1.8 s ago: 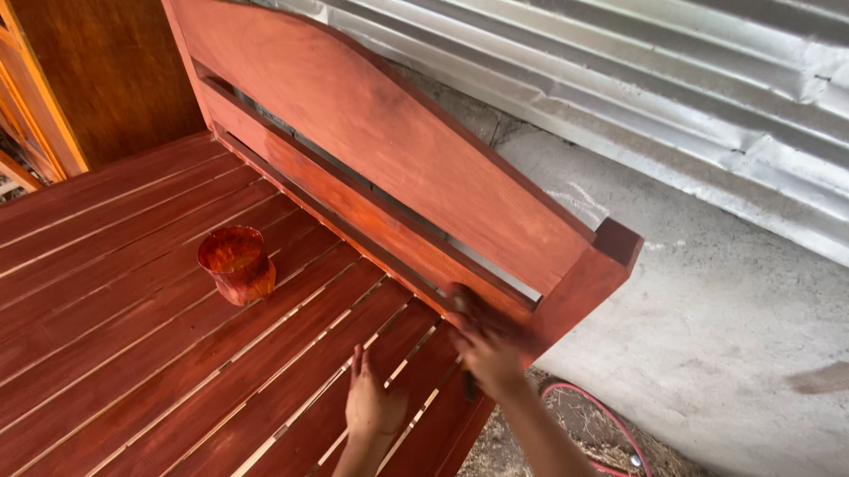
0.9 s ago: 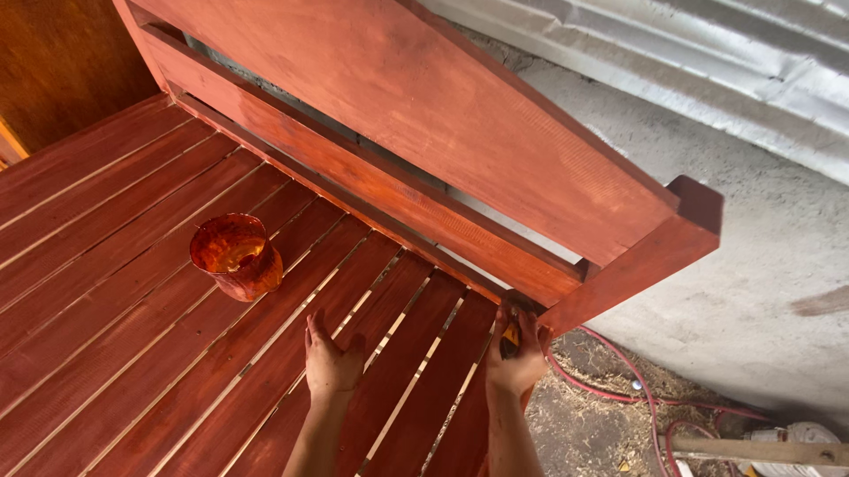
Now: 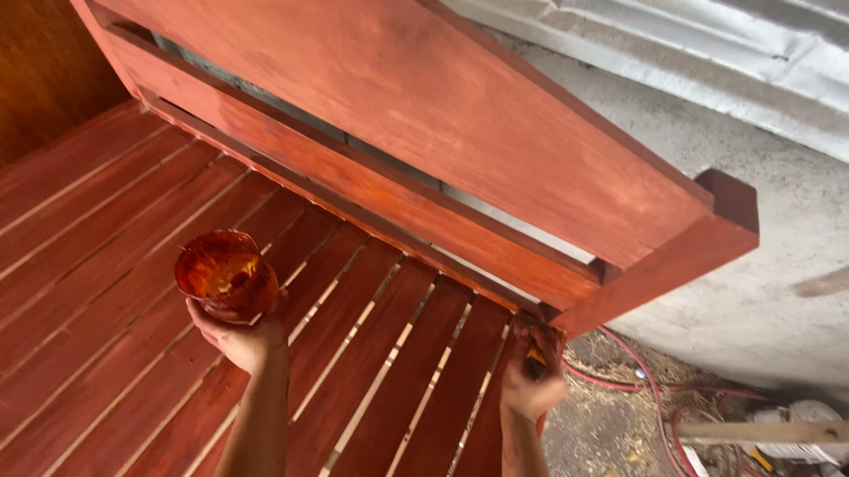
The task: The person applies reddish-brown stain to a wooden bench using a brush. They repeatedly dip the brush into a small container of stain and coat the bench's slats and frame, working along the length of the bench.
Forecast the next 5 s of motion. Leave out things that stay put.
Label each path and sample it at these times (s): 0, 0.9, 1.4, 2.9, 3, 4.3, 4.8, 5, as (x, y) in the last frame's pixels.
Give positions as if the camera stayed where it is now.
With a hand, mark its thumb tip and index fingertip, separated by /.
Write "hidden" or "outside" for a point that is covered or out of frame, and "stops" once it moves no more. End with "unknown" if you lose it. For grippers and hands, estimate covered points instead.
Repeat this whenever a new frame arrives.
small stain container: (225, 278) (412, 294) (529, 363) (455, 340) (455, 341) hidden (449, 313) (449, 313)
cloth-wrapped brush with yellow and black handle: (533, 352) (591, 289) (557, 344) (605, 377) (599, 377) (640, 92) (538, 58) (575, 103)
left hand: (285, 296)/(186, 300) (441, 323)/(373, 274) (533, 362)/(470, 305) (482, 378)/(412, 328) (482, 379)/(414, 330) (494, 260)/(442, 237) (455, 234)/(400, 224) (452, 227)/(397, 231)
right hand: (523, 332)/(520, 325) (610, 277)/(594, 260) (528, 360)/(519, 330) (606, 361)/(611, 369) (606, 364)/(606, 363) (619, 122)/(606, 85) (529, 98)/(513, 55) (578, 141)/(554, 104)

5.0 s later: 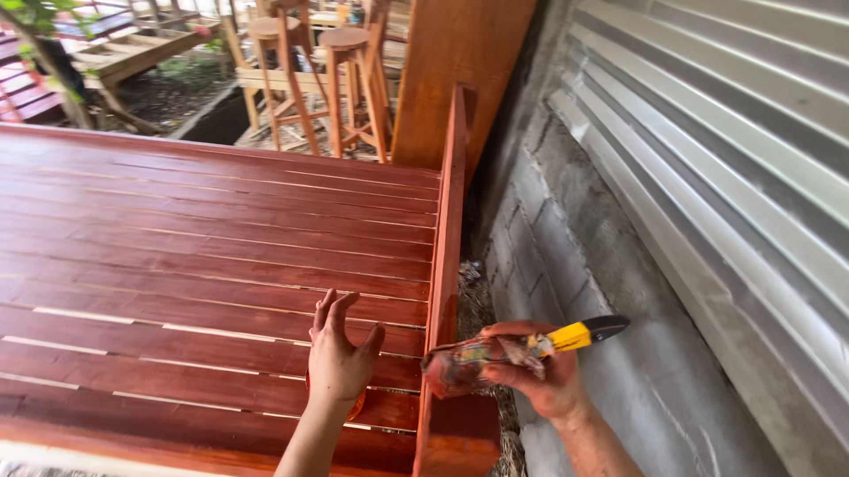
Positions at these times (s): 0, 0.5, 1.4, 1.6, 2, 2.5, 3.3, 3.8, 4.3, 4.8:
cloth-wrapped brush with yellow and black handle: (517, 350) (493, 209) (436, 275) (454, 178) (446, 182) (459, 120) (453, 125) (463, 98) (453, 122) (448, 100)
left hand: (380, 327)/(354, 294) (375, 308)/(350, 275) (355, 222)/(339, 182) (372, 212)/(357, 175) (380, 181)/(365, 150) (383, 166)/(368, 134) (373, 113)/(358, 85) (374, 109)/(361, 82) (375, 120)/(361, 94) (402, 107)/(385, 82)
right hand: (492, 374)/(496, 331) (460, 215)/(468, 192) (418, 293)/(410, 262) (430, 186)/(431, 170) (422, 205)/(425, 178) (436, 127)/(439, 112) (436, 145)/(429, 120) (458, 88)/(441, 88) (434, 144)/(426, 120) (430, 121)/(426, 99)

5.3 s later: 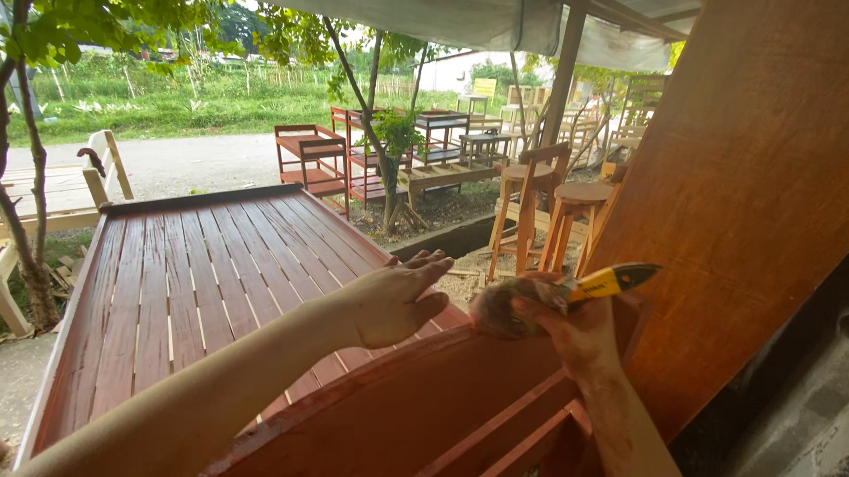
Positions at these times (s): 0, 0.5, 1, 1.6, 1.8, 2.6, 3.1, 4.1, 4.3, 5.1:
cloth-wrapped brush with yellow and black handle: (561, 295) (551, 294) (534, 292) (527, 284) (499, 297) (606, 278) (625, 276) (649, 260) (685, 281) (685, 278)
left hand: (442, 297)/(446, 256) (413, 279)/(413, 247) (423, 278)/(421, 245) (422, 248)/(419, 221) (430, 258)/(427, 229) (484, 276)/(484, 250) (530, 289)/(525, 263) (592, 305)/(581, 265) (594, 315)/(583, 275) (634, 385)/(620, 332)
right hand: (519, 304)/(528, 277) (516, 310)/(529, 285) (499, 306)/(508, 281) (489, 304)/(498, 275) (472, 320)/(473, 288) (573, 291)/(586, 285) (596, 290)/(602, 272) (630, 266)/(639, 258) (650, 289)/(658, 279) (657, 278)/(665, 270)

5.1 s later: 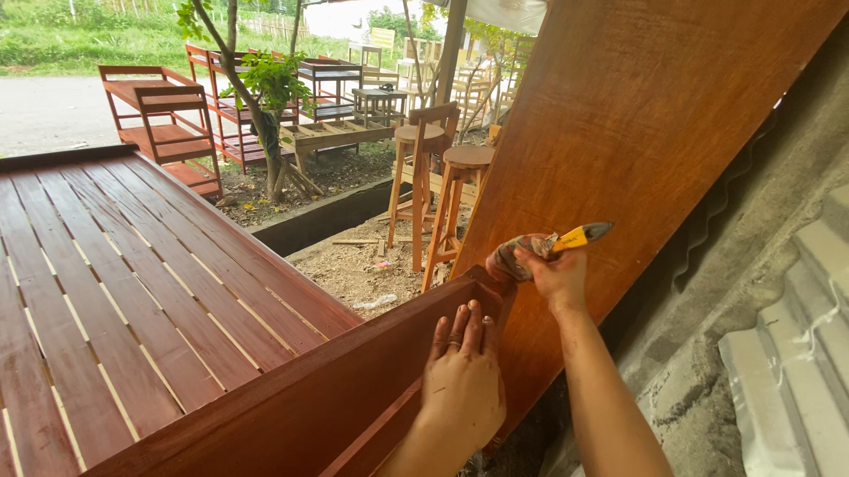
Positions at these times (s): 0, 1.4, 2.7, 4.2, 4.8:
cloth-wrapped brush with yellow and black handle: (545, 248) (479, 333) (454, 413) (447, 406) (405, 446)
left hand: (492, 375)/(480, 317) (404, 453)/(401, 394) outside/(403, 414) outside outside
right hand: (520, 250)/(528, 240) (467, 309)/(484, 292) (440, 377)/(445, 371) (418, 374)/(437, 358) (367, 416)/(384, 402)

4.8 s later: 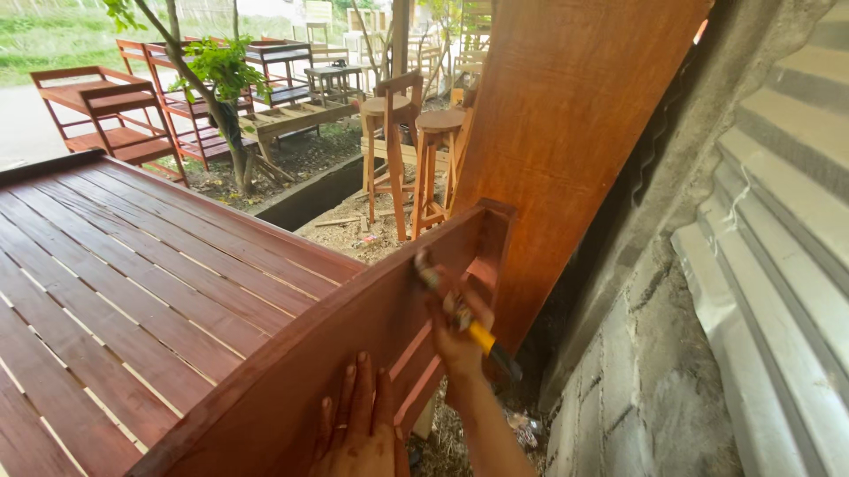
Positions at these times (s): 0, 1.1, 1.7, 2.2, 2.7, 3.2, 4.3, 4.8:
cloth-wrapped brush with yellow and black handle: (462, 314) outside (483, 267) (369, 393) outside outside outside outside
left hand: (395, 434)/(382, 369) outside outside/(241, 390) outside/(125, 440) outside outside outside outside
right hand: (429, 300)/(440, 287) outside/(274, 455) (451, 255)/(468, 243) (319, 364)/(340, 327) outside outside outside outside

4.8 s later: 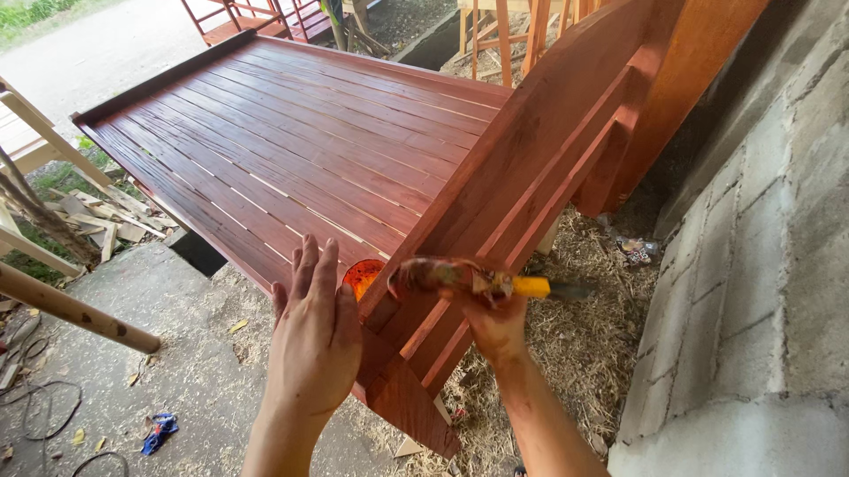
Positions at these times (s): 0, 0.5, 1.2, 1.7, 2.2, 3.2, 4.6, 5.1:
cloth-wrapped brush with yellow and black handle: (484, 284) (445, 310) (441, 364) (449, 345) (471, 362) (529, 265) (472, 302) (573, 180)
left hand: (341, 282)/(325, 238) (337, 293)/(321, 245) (353, 315)/(335, 259) (362, 309)/(355, 248) (392, 313)/(386, 251) (374, 301)/(367, 242) (357, 317)/(353, 257) (363, 322)/(357, 260)
right hand: (441, 296)/(453, 273) (413, 329)/(423, 301) (404, 373)/(411, 345) (419, 328)/(414, 334) (430, 346)/(440, 341) (505, 261)/(511, 258) (432, 289)/(420, 272) (541, 174)/(560, 160)

